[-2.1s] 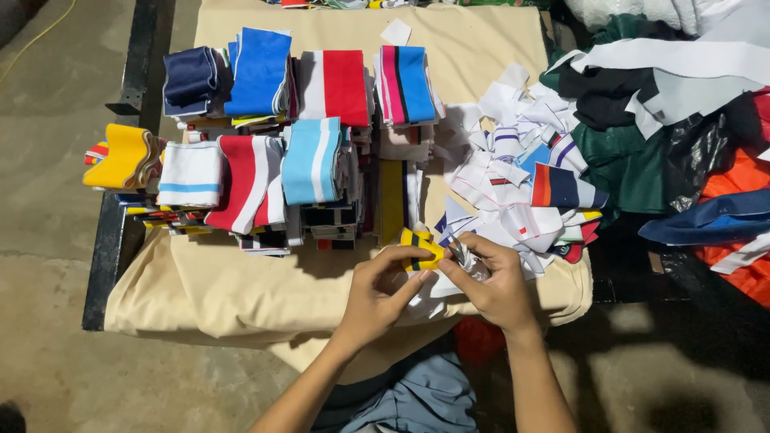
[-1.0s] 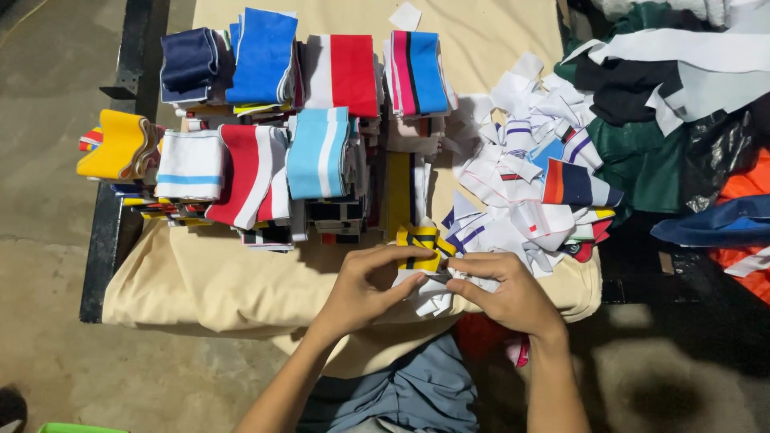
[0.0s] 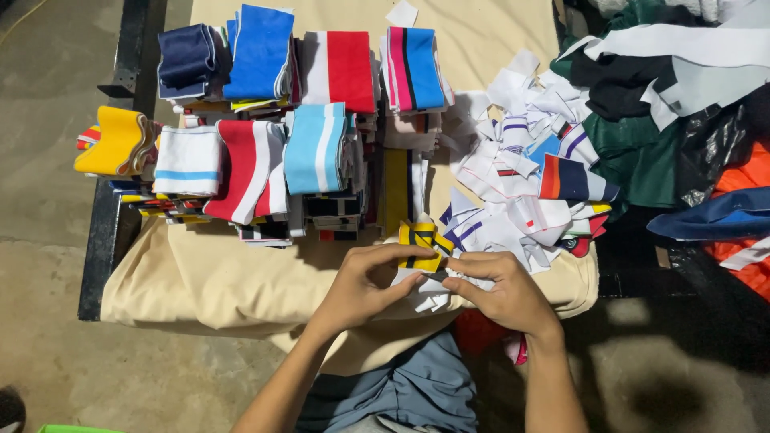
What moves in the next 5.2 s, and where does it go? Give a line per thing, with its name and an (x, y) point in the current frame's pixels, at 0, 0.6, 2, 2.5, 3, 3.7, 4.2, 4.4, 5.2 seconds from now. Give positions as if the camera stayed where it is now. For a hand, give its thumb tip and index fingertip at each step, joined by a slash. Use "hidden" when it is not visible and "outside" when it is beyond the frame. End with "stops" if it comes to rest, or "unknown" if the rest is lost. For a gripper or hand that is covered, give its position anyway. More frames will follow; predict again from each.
left hand: (427, 274)/(438, 247) (425, 278)/(435, 254) (428, 283)/(439, 257) (426, 287)/(440, 260) (426, 290)/(440, 261) (428, 291)/(442, 263) (431, 289)/(445, 261) stops
right hand: (445, 282)/(426, 261) (446, 286)/(440, 265) (445, 283)/(428, 263) (442, 284)/(425, 274) (442, 284)/(431, 290) (440, 282)/(449, 301) (439, 281)/(456, 305) (437, 281)/(463, 309) (434, 280)/(452, 307)

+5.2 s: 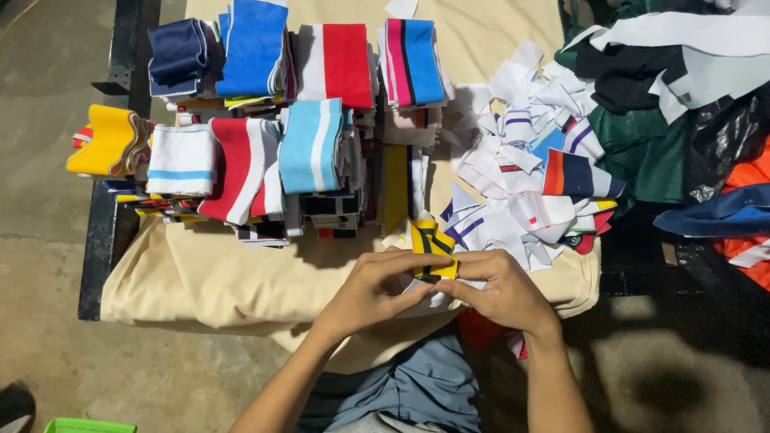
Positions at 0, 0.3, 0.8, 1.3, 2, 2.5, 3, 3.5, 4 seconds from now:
yellow fabric strip with black stripe: (433, 249) (433, 249) (426, 233) (418, 231) (424, 233) (420, 239) (433, 226) (434, 228) (431, 243)
long white fabric strip: (433, 295) (433, 295) (433, 279) (437, 278) (531, 156) (482, 192) (561, 76) (553, 90) (553, 90)
small metal thread snips: hidden hidden (462, 259) (451, 256) (697, 67) (437, 269) hidden hidden hidden
left hand: (433, 292)/(450, 261) (435, 293)/(451, 262) (421, 266)/(419, 223) (404, 244)/(406, 212) (428, 261)/(424, 222) (415, 258)/(426, 238) (420, 253)/(426, 236) (412, 255)/(420, 227) (421, 283)/(432, 273)
right hand: (435, 279)/(453, 306) (434, 279)/(451, 306) (443, 268)/(448, 269) (439, 295)/(442, 258) (632, 78)/(643, 69) (448, 296)/(451, 265) (555, 136)/(565, 105) (457, 212)/(464, 184) (451, 233)/(440, 204)

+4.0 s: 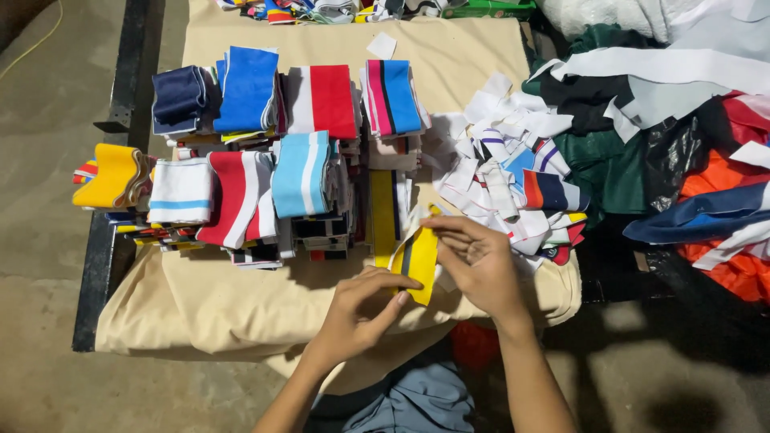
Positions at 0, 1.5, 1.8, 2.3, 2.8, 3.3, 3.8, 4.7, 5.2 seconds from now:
yellow fabric strip with black stripe: (416, 259) (419, 224) (406, 253) (408, 248) (439, 224) (427, 231) (442, 248) (431, 230) (424, 234)
left hand: (408, 296)/(418, 287) (417, 233)/(421, 245) (401, 238)/(412, 251) (404, 238)/(418, 253) (439, 247)/(453, 245) (423, 219)/(432, 200) (426, 239)/(428, 210) (422, 250)/(431, 239) (427, 252)/(417, 220)
right hand: (435, 248)/(423, 221) (483, 200)/(471, 192) (424, 254)/(424, 224) (442, 250)/(427, 240) (468, 166)/(456, 153) (431, 266)/(431, 257) (456, 226)/(448, 265) (440, 211)/(465, 164) (436, 255)/(432, 266)

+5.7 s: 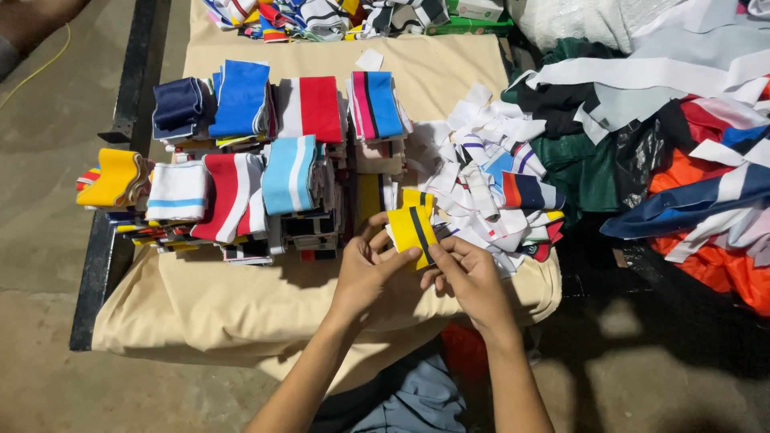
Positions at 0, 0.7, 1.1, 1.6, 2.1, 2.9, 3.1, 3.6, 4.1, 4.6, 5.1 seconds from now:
yellow fabric strip with black stripe: (413, 231) (418, 239) (456, 245) (454, 230) (429, 247) (407, 250) (403, 254) (382, 257) (375, 251) (388, 251) (397, 260)
left hand: (423, 252)/(400, 215) (408, 230)/(391, 214) (408, 208)/(387, 193) (391, 207)/(381, 197) (357, 263)/(343, 246) (330, 266)/(312, 285) (353, 270)/(346, 250) (368, 260)/(376, 254) (363, 257)/(364, 243) (359, 251)/(366, 239) (366, 266)/(368, 257)
right hand: (430, 248)/(424, 264) (434, 248)/(429, 276) (522, 263)/(508, 269) (527, 235)/(527, 240) (502, 227)/(500, 221) (469, 227)/(471, 219) (439, 239)/(447, 237) (373, 251)/(380, 256) (385, 261)/(367, 244) (420, 261)/(435, 255) (427, 266)/(429, 245)

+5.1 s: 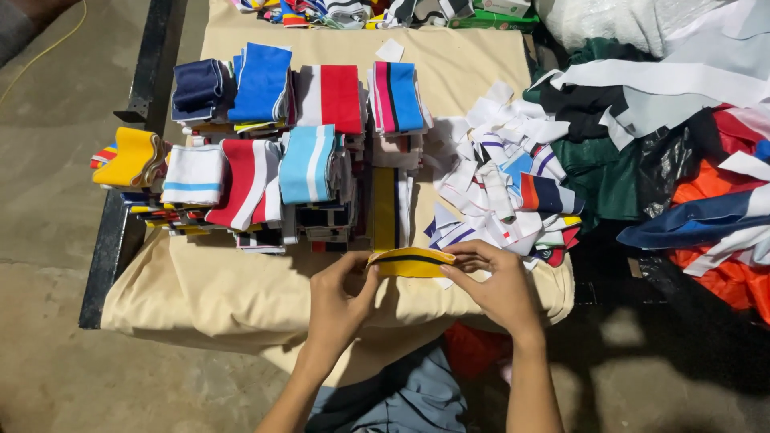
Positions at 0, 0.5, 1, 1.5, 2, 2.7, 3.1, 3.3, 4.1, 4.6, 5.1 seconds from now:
yellow fabric strip with black stripe: (410, 262) (412, 261) (417, 254) (422, 273) (391, 250) (194, 182) (180, 174) stops
left hand: (379, 267)/(381, 258) (405, 266)/(404, 258) (404, 268)/(411, 255) (406, 280)/(409, 269) (383, 273)/(366, 251) (178, 206)/(158, 196) (166, 193)/(148, 187) (163, 196)/(136, 184) (199, 226)/(192, 200) (394, 279)/(397, 264) (460, 243)/(462, 221)
right hand: (440, 270)/(443, 249) (411, 261)/(417, 249) (419, 271)/(430, 221) (435, 283)/(430, 266) (406, 249)/(404, 237) (176, 169)/(160, 142) (174, 165)/(166, 147) (178, 168)/(172, 147) (233, 231)/(241, 205) (439, 216)/(435, 217) (492, 217)/(497, 204)

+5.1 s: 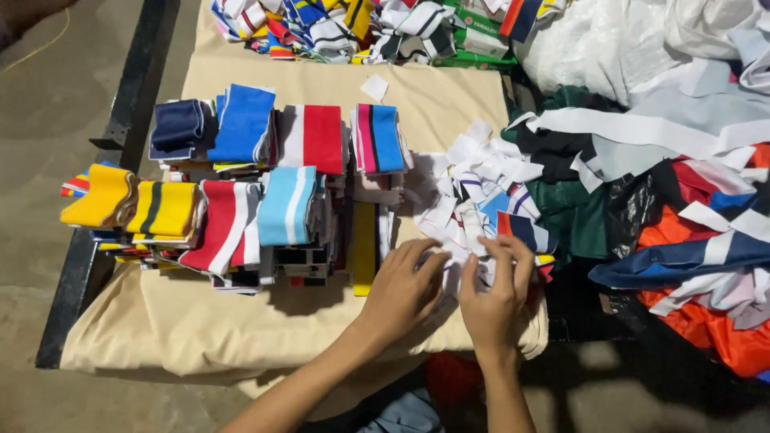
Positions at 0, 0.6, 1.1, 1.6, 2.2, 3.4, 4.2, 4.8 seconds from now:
navy fabric strip with orange stripe: (523, 233) (509, 240) (469, 257) (398, 256) (386, 258) (378, 251) (429, 268) (433, 273)
left hand: (444, 278)/(447, 256) (473, 268)/(478, 254) (463, 240)/(471, 256) (393, 249)/(403, 232) (375, 241)/(388, 218) (373, 233)/(394, 207) (408, 268)/(424, 233) (422, 272)/(437, 249)
right hand: (476, 253)/(481, 241) (502, 251)/(500, 237) (444, 286)/(440, 284) (395, 291)/(407, 266) (413, 310)/(406, 309) (403, 290)/(410, 297) (439, 258)/(435, 260) (438, 257)/(429, 250)

